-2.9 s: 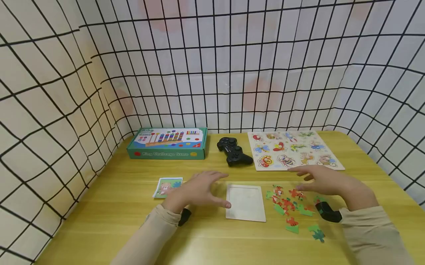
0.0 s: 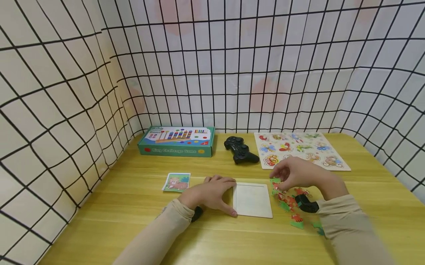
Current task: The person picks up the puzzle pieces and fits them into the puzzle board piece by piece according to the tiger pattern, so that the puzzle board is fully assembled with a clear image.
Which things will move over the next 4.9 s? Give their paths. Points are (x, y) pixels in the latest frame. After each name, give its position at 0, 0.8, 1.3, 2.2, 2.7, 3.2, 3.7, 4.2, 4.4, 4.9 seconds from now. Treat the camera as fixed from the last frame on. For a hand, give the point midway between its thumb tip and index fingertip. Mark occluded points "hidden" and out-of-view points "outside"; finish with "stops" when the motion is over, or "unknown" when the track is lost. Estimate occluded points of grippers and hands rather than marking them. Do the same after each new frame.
green and orange corner puzzle piece: (276, 183) (247, 189) (242, 190) stops
right hand: (276, 184) (249, 189) (244, 190) (245, 190) (245, 190) (250, 185) (271, 182) (295, 180) (302, 181) (310, 189)

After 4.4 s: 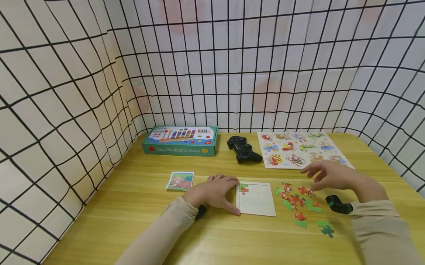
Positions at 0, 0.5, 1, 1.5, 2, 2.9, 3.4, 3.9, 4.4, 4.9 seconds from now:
green and orange edge puzzle piece: (313, 206) (313, 206) (311, 205) (311, 205) (311, 199) (277, 183) (256, 185) (253, 187) stops
right hand: (306, 181) (313, 188) (314, 206) (315, 205) (312, 200) (279, 181) (260, 183) (257, 185) (255, 188) (254, 191)

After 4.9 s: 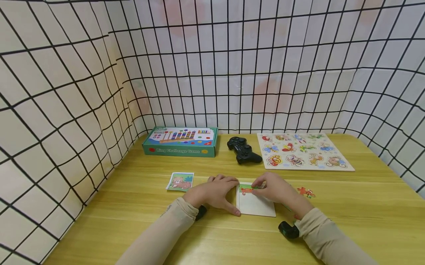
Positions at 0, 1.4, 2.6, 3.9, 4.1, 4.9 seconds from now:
green foliage corner puzzle piece: (325, 229) (325, 229) (325, 229) (325, 229) (322, 226) (305, 203)
right hand: (254, 191) (280, 183) (290, 188) (327, 225) (327, 225) (306, 203)

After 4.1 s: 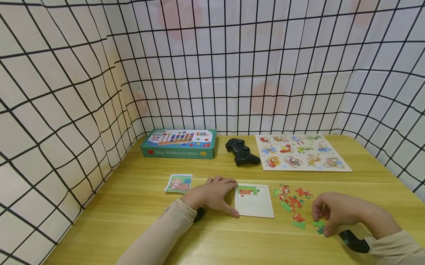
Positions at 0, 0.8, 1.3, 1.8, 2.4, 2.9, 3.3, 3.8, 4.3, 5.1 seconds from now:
green foliage corner puzzle piece: (320, 227) (303, 204) (281, 193) (266, 190) (262, 191) stops
right hand: (325, 226) (304, 203) (282, 190) (268, 189) (263, 190) (262, 193) (261, 193) (261, 192) (274, 185) (291, 191)

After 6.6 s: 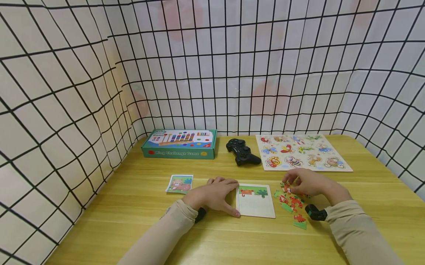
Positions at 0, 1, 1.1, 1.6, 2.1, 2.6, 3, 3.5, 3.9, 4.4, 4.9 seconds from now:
tiger face edge puzzle piece: (286, 187) (278, 181) (276, 181) (269, 185) (257, 194) (248, 198) (245, 198) stops
right hand: (288, 188) (281, 181) (279, 180) (269, 181) (256, 190) (249, 195) (246, 194) (249, 200) stops

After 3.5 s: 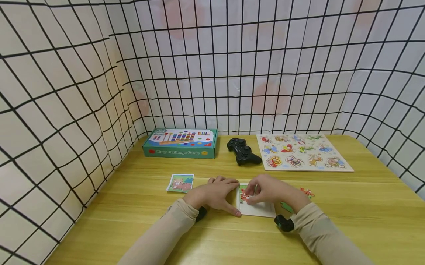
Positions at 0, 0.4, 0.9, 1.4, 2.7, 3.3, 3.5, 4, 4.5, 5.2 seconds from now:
right hand: (250, 199) (250, 198) (249, 198) (249, 199) (260, 187) (280, 186) (285, 188) (302, 190) (309, 193) (310, 193)

